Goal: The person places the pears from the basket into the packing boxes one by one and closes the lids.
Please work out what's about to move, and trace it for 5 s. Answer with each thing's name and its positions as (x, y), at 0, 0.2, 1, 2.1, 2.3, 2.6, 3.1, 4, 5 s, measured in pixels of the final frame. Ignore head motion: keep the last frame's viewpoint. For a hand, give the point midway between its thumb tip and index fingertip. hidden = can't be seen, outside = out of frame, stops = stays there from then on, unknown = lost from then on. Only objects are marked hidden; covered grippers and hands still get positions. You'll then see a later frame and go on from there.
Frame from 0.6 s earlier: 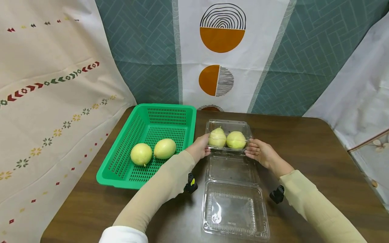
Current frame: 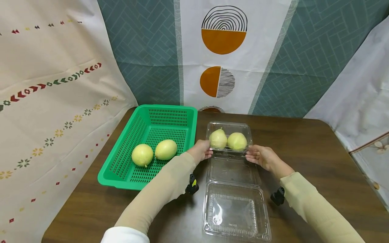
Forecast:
clear plastic clamshell box with two pears: (229, 138) (229, 138) (228, 138) (229, 138) (229, 137) (229, 138) (229, 139) (230, 131) (229, 125)
left hand: (210, 144) (207, 144) (208, 145) (202, 138) (205, 136) (215, 137) (217, 142) (217, 132) (217, 125)
right hand: (247, 148) (247, 149) (246, 150) (246, 150) (248, 147) (251, 142) (246, 143) (245, 136) (244, 128)

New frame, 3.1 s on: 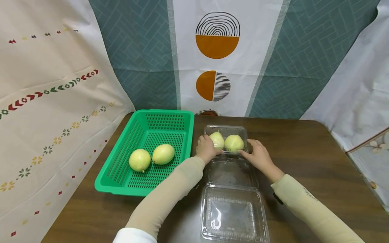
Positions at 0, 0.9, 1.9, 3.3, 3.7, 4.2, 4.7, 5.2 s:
clear plastic clamshell box with two pears: (226, 141) (226, 134) (226, 128) stops
left hand: (214, 145) (213, 135) (214, 128) (222, 121) (229, 137) (224, 181) (209, 205) (208, 214)
right hand: (243, 145) (241, 138) (240, 130) (244, 133) (246, 147) (248, 175) (246, 199) (251, 213)

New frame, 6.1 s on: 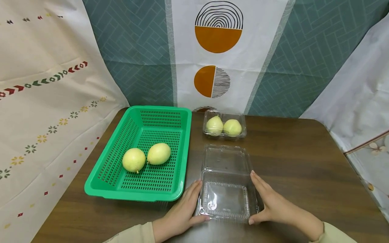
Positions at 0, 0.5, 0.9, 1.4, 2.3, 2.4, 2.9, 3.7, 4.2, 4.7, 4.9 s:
clear plastic clamshell box: (227, 182) (225, 177) stops
left hand: (204, 200) (202, 194) (203, 194) (209, 199) (158, 153) (153, 151) (142, 147) (138, 153) (136, 158) stops
right hand: (248, 197) (246, 191) (246, 189) (246, 189) (246, 188) (246, 189) (246, 188) (248, 186) stops

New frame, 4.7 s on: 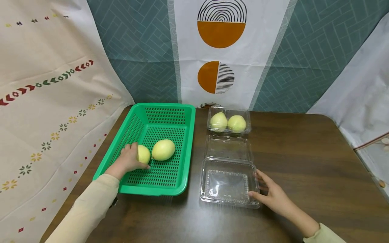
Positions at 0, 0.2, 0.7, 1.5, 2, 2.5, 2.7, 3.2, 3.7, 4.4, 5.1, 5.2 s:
yellow pear: (140, 155) (141, 156) (140, 158) (136, 153) (141, 144) (157, 143) (166, 143) (190, 152) (207, 160) (216, 172) (217, 177) (218, 177)
left hand: (141, 156) (142, 157) (141, 160) (137, 153) (140, 144) (157, 143) (167, 144) (192, 153) (209, 161) (218, 172) (220, 178) (221, 179)

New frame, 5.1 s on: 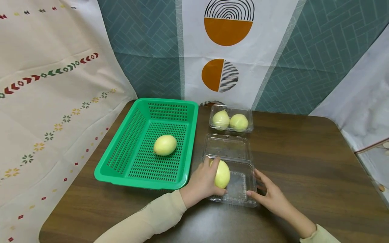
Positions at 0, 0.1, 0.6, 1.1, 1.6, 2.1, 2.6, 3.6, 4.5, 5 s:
left hand: (222, 176) (222, 176) (223, 180) (223, 180) (227, 178) (228, 173) (217, 158) (179, 138) (166, 139) (164, 145)

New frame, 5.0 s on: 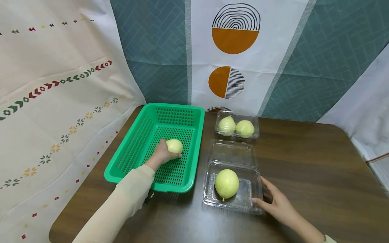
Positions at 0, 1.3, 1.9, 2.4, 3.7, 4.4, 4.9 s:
yellow pear: (173, 148) (174, 148) (176, 145) (176, 139) (190, 134) (212, 144) (225, 153)
left hand: (170, 148) (171, 148) (173, 147) (174, 140) (188, 135) (210, 145) (223, 154)

